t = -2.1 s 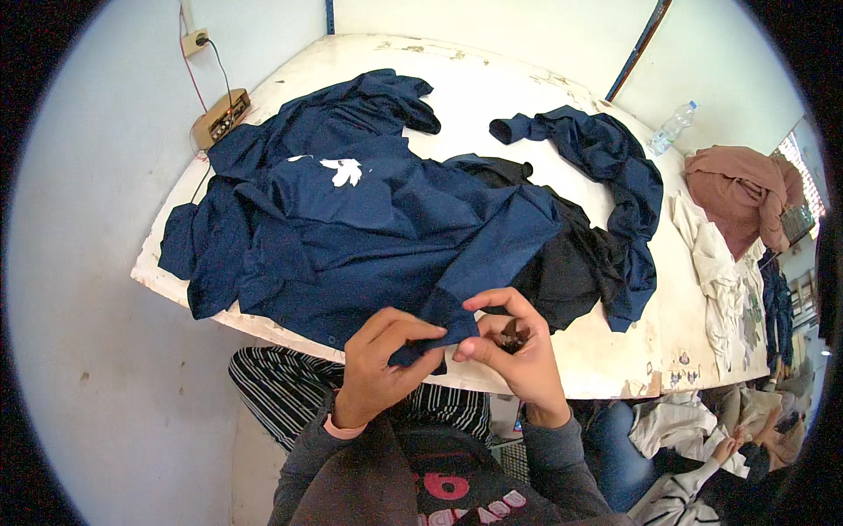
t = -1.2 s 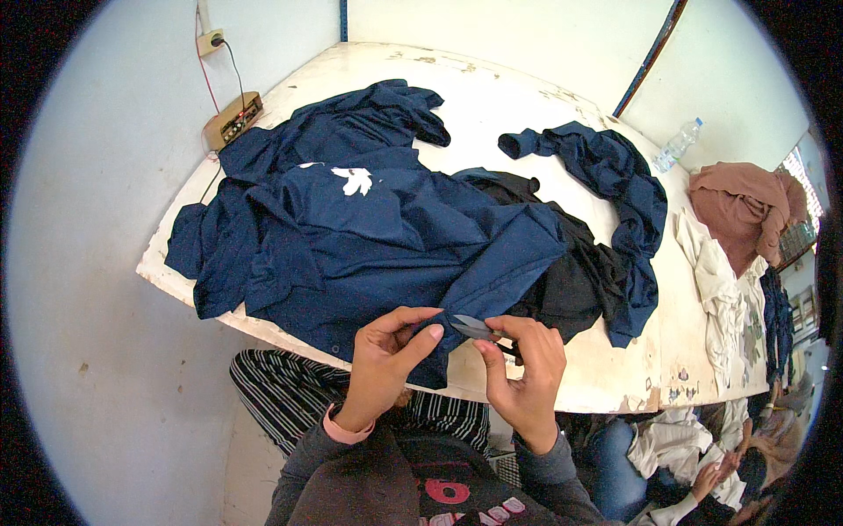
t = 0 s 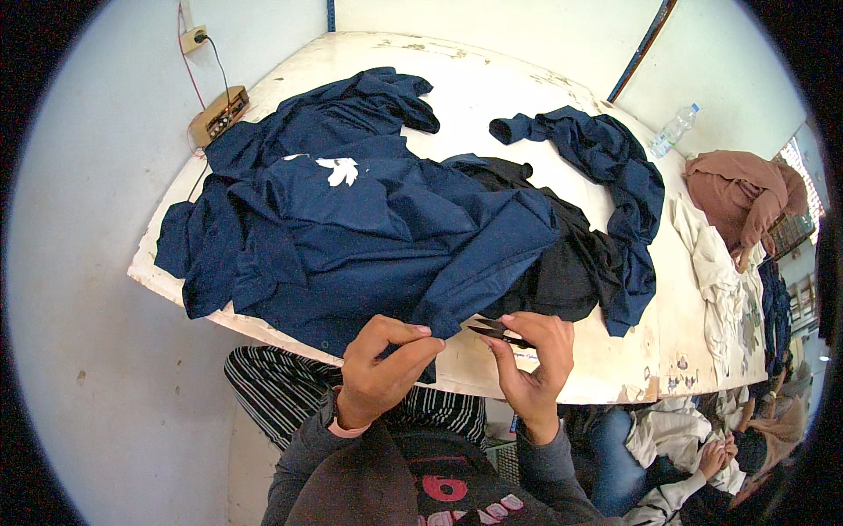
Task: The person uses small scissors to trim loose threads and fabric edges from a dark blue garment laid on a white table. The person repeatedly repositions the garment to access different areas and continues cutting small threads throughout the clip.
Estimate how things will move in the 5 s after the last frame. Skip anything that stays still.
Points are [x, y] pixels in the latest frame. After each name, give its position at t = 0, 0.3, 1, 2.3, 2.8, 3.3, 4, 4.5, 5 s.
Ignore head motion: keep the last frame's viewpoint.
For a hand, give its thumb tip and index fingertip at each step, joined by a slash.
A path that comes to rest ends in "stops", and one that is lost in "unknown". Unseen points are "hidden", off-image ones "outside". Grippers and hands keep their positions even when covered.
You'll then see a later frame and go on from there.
dark blue shirt: [375, 243] [374, 244] [379, 250] [402, 262] [394, 268] [392, 270] [386, 273] [383, 274] [379, 276]
small black thread snips: [498, 333] [491, 340] [644, 379] [668, 311] [529, 340] [457, 352] [392, 362] [389, 365] [407, 359]
left hand: [429, 348]/[437, 338] [427, 348]/[435, 335] [414, 334]/[429, 304] [357, 306]/[358, 296] [381, 374]/[364, 348] [376, 369]/[370, 362] [373, 361]/[363, 356] [349, 362]/[342, 361] [346, 377]/[338, 361]
right hand: [485, 339]/[505, 323] [471, 347]/[487, 328] [620, 358]/[625, 351] [666, 312]/[678, 295] [506, 337]/[499, 307] [433, 360]/[436, 334] [391, 366]/[407, 362] [391, 368]/[411, 363] [398, 368]/[412, 351]

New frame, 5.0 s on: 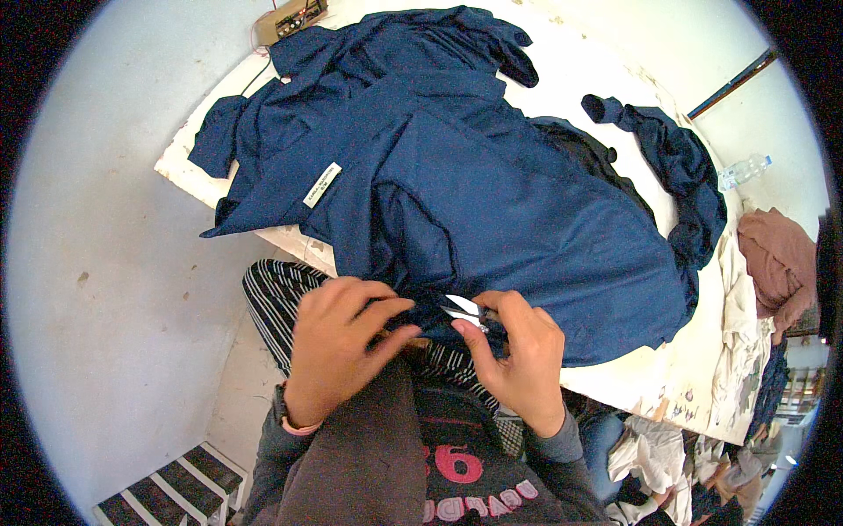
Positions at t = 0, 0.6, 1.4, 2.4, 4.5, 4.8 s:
dark blue shirt: [464, 217] [465, 217] [467, 216] [463, 209] [466, 211] [460, 180]
small black thread snips: [472, 316] [462, 330] [436, 331] [441, 331] [427, 348] [652, 295]
left hand: [395, 320]/[390, 301] [410, 320]/[398, 311] [352, 297]/[348, 291] [322, 269]/[315, 260] [212, 212]/[200, 198] [372, 213]/[347, 171]
right hand: [459, 323]/[479, 308] [450, 332]/[471, 328] [422, 335]/[442, 324] [430, 341]/[431, 309] [430, 347]/[424, 327] [646, 304]/[646, 270]

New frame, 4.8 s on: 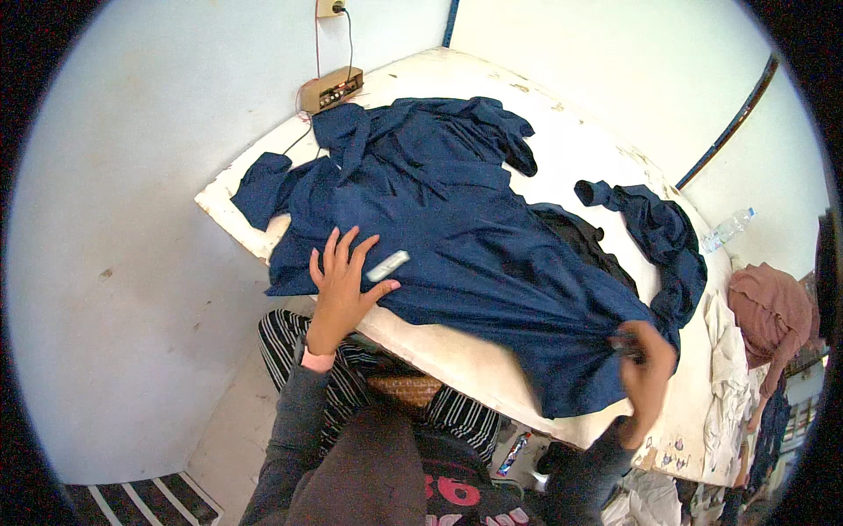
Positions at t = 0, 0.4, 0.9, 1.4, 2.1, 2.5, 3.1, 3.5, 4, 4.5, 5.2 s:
dark blue shirt: [468, 256] [514, 299] [507, 284] [517, 283] [497, 288] [510, 293] [506, 299] [507, 298] [514, 293] stops
small black thread snips: [628, 348] [644, 342] [661, 334] [539, 388] [558, 298] [601, 304] [565, 329] [551, 346] [450, 300] [440, 298] [505, 343]
left hand: [391, 280]/[373, 241] [248, 205]/[247, 173] [423, 198]/[422, 142] [396, 329]/[396, 309] [361, 279]/[366, 265] [321, 241]/[335, 245] [434, 307]/[451, 281] [428, 316]/[422, 287] [420, 269]/[402, 263] [407, 263]/[394, 256] [428, 310]/[418, 295]
right hand: [624, 357]/[622, 327] [778, 401]/[790, 391] [661, 333]/[668, 298] [529, 391]/[516, 364] [528, 289]/[533, 279] [583, 292]/[588, 283] [557, 327]/[552, 308] [548, 347]/[547, 323] [431, 304]/[459, 298] [419, 287]/[444, 288] [484, 343]/[504, 322]

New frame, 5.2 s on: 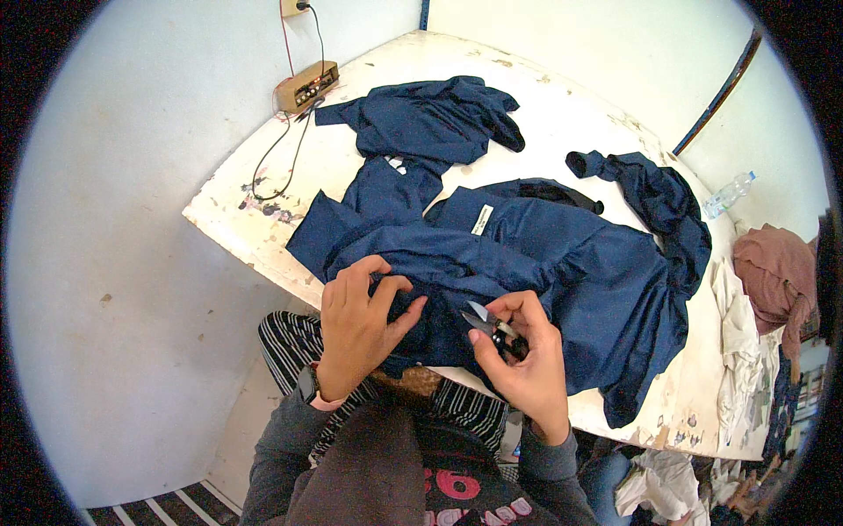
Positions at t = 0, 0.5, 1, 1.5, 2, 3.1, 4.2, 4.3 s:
small black thread snips: [495, 330] [450, 305] [466, 294] [467, 334] [467, 375] [506, 352] [437, 389] [434, 392]
left hand: [415, 301]/[403, 286] [417, 293]/[409, 284] [330, 255]/[325, 253] [408, 312]/[408, 327] [401, 323]/[405, 326] [413, 352]/[409, 341] [344, 261]/[339, 261] [334, 258]/[330, 259]
right hand: [473, 332]/[493, 308] [448, 314]/[455, 298] [459, 302]/[468, 294] [454, 361]/[448, 365] [453, 355]/[460, 346] [466, 342]/[465, 338] [452, 387]/[429, 351] [449, 393]/[424, 360]

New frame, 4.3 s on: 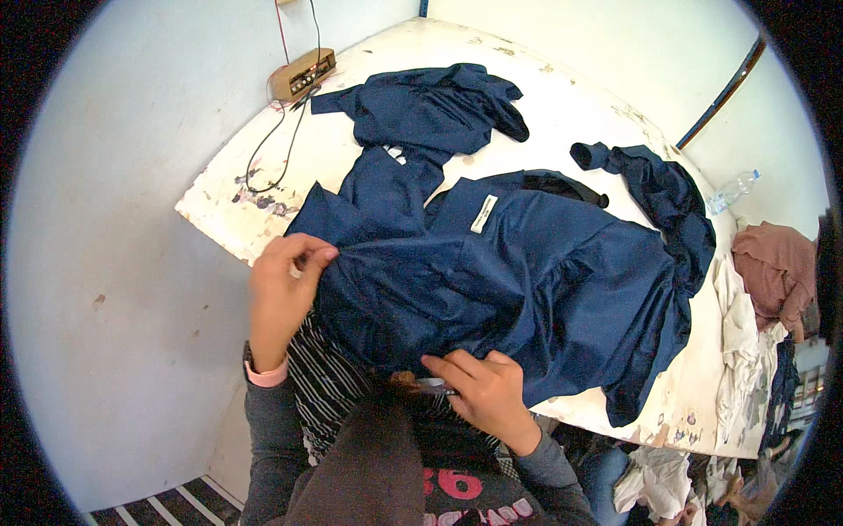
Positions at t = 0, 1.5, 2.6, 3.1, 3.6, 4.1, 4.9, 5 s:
dark blue shirt: [501, 276] [504, 270] [501, 273] [502, 301] [503, 299] [497, 305] stops
small black thread snips: [436, 387] [530, 293] [570, 280] [521, 377] [509, 396] [500, 311] [464, 376] [464, 376]
left hand: [331, 249]/[327, 251] [471, 323]/[474, 303] [485, 388]/[491, 364] [379, 275]/[361, 249] [375, 290]/[354, 255] [354, 356]/[335, 312] [392, 332]/[392, 323] [374, 320]/[371, 315]
right hand: [452, 388]/[426, 355] [502, 292]/[503, 293] [545, 274]/[545, 264] [493, 403]/[489, 389] [489, 421]/[482, 402] [476, 318]/[470, 292] [452, 386]/[451, 370] [453, 387]/[452, 370]

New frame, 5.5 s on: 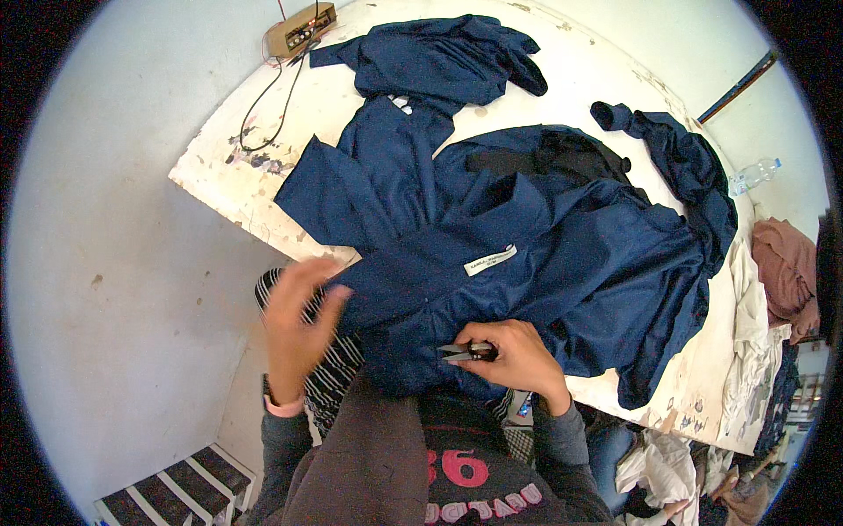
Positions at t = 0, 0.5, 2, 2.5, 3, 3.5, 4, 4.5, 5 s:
dark blue shirt: [507, 276] [506, 275] [507, 270] [513, 272] [511, 271] [514, 261] stops
small black thread snips: [470, 351] [507, 347] [463, 312] [532, 259] [535, 258] [517, 287] [497, 304] [497, 306] [476, 312]
left hand: [342, 292]/[333, 270] [299, 279]/[292, 275] [321, 301]/[298, 263] [359, 304]/[364, 304] [402, 304]/[400, 293] [443, 319]/[445, 308] [439, 298]/[450, 291] [442, 301]/[452, 295] [411, 347]/[426, 355]
right hand: [457, 363]/[460, 347] [479, 345]/[469, 341] [451, 297]/[429, 284] [491, 249]/[496, 253] [499, 251]/[502, 254] [471, 288]/[485, 256] [482, 315]/[493, 286] [483, 315]/[490, 292] [461, 345]/[426, 248]

